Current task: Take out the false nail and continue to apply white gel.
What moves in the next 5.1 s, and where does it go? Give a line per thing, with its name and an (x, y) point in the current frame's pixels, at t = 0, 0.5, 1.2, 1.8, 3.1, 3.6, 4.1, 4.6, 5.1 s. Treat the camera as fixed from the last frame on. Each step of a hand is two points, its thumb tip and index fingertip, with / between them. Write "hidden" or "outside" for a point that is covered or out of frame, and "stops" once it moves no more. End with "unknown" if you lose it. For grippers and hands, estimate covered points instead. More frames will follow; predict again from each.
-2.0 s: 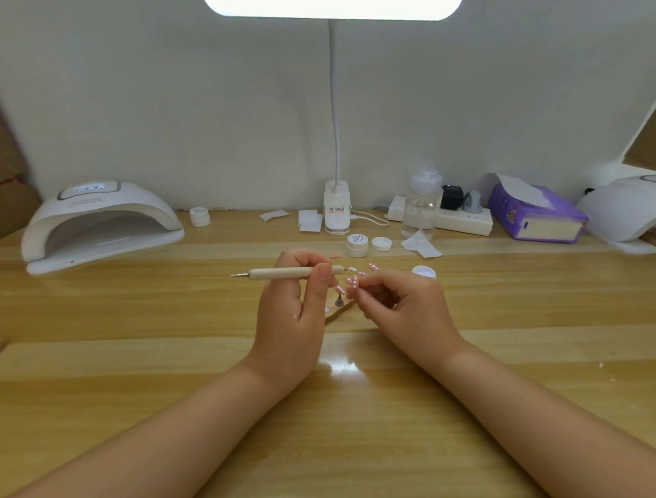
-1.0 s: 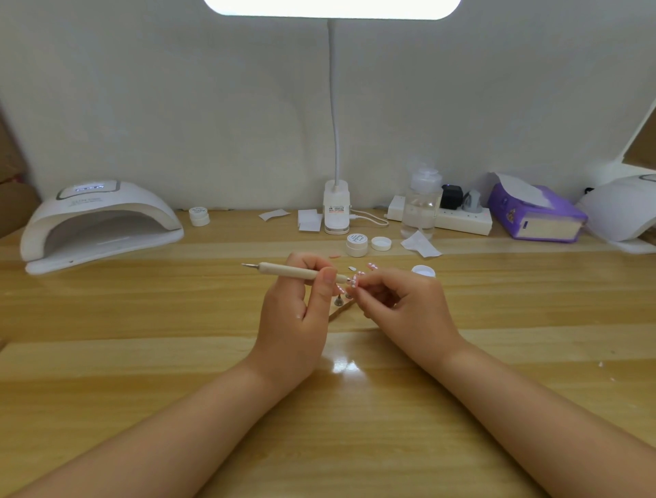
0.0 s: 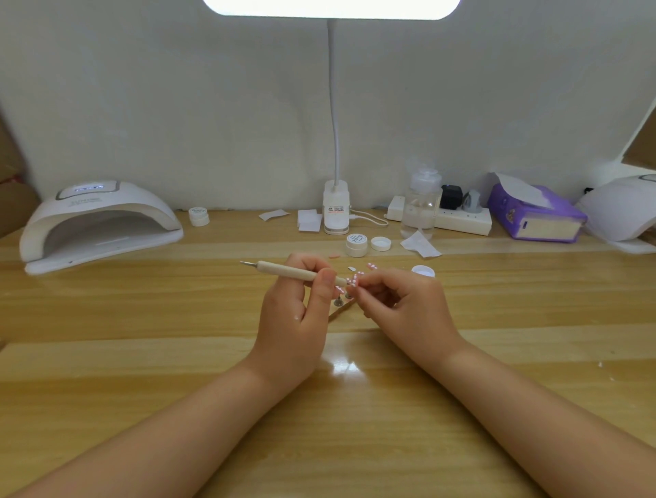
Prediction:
cream double-ended dotting tool: (295, 273) (296, 273) (250, 260) (256, 260) (248, 258) (248, 259) (251, 260) (261, 261) (295, 274)
pink dotted false nail on metal stand: (352, 282) (352, 282) (319, 303) (324, 300) (301, 292) (294, 302) (297, 292) (301, 292) (305, 293)
pink dotted false nail on metal stand: (372, 266) (372, 266) (372, 266) (372, 266) (370, 281) (369, 292) (370, 286) (365, 291) (358, 281)
left hand: (328, 266)/(336, 275) (330, 266)/(338, 275) (275, 245)/(285, 252) (278, 248)/(289, 255) (273, 243)/(285, 252) (271, 244)/(284, 251) (275, 245)/(287, 253) (290, 246)/(298, 256) (331, 266)/(336, 271)
right hand: (352, 290)/(349, 282) (352, 289)/(349, 281) (318, 306)/(317, 309) (318, 302)/(322, 308) (358, 300)/(371, 283) (364, 302)/(367, 286) (363, 295)/(362, 285) (364, 288)/(364, 299) (356, 281)/(353, 292)

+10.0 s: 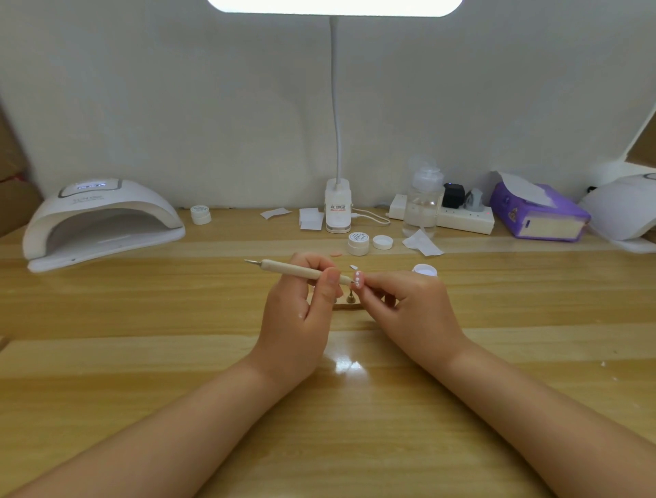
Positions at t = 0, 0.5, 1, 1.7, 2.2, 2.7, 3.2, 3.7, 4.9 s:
cream double-ended dotting tool: (298, 271) (298, 270) (299, 270) (297, 272) (299, 271) (295, 271) (288, 269) (290, 271) (298, 315)
wooden holder strip with false nails: (340, 303) (340, 303) (340, 303) (340, 303) (340, 303) (340, 303) (340, 303) (340, 303) (375, 259)
pink dotted false nail on metal stand: (358, 279) (357, 280) (356, 281) (358, 279) (358, 279) (361, 277) (374, 276) (368, 286) (406, 259)
left hand: (335, 265)/(340, 272) (331, 264)/(338, 268) (333, 264)/(339, 269) (332, 266)/(337, 273) (334, 265)/(340, 273) (332, 263)/(337, 269) (320, 259)/(329, 264) (323, 262)/(330, 266) (296, 289)/(321, 282)
right hand: (359, 280)/(356, 290) (358, 282)/(354, 287) (358, 284)/(352, 284) (358, 279)/(358, 293) (359, 280)/(356, 290) (360, 278)/(357, 288) (371, 274)/(366, 283) (360, 287)/(361, 285) (390, 274)/(408, 281)

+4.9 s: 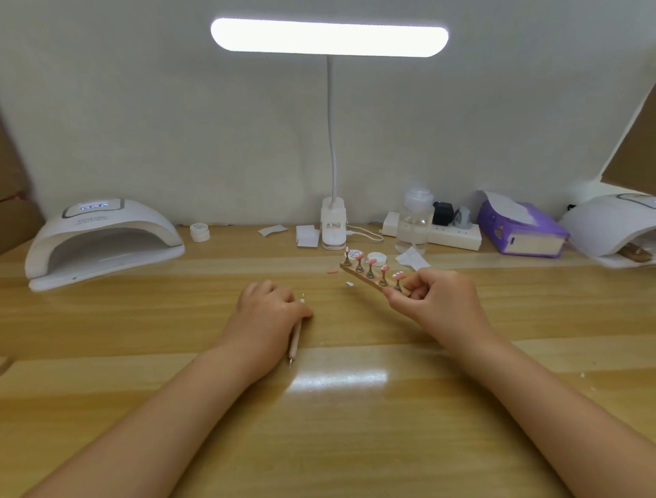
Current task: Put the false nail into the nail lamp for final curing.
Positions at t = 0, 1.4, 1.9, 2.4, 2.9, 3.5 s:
cream double-ended dotting tool: (296, 332) (294, 316) hidden hidden hidden hidden
wooden holder strip with false nails: (370, 278) outside outside outside stops
left hand: (294, 307)/(319, 299) (507, 274)/(514, 267) (510, 274)/(519, 263) (501, 269)/(506, 256) stops
right hand: (384, 292)/(402, 298) outside outside outside outside outside/(640, 200)

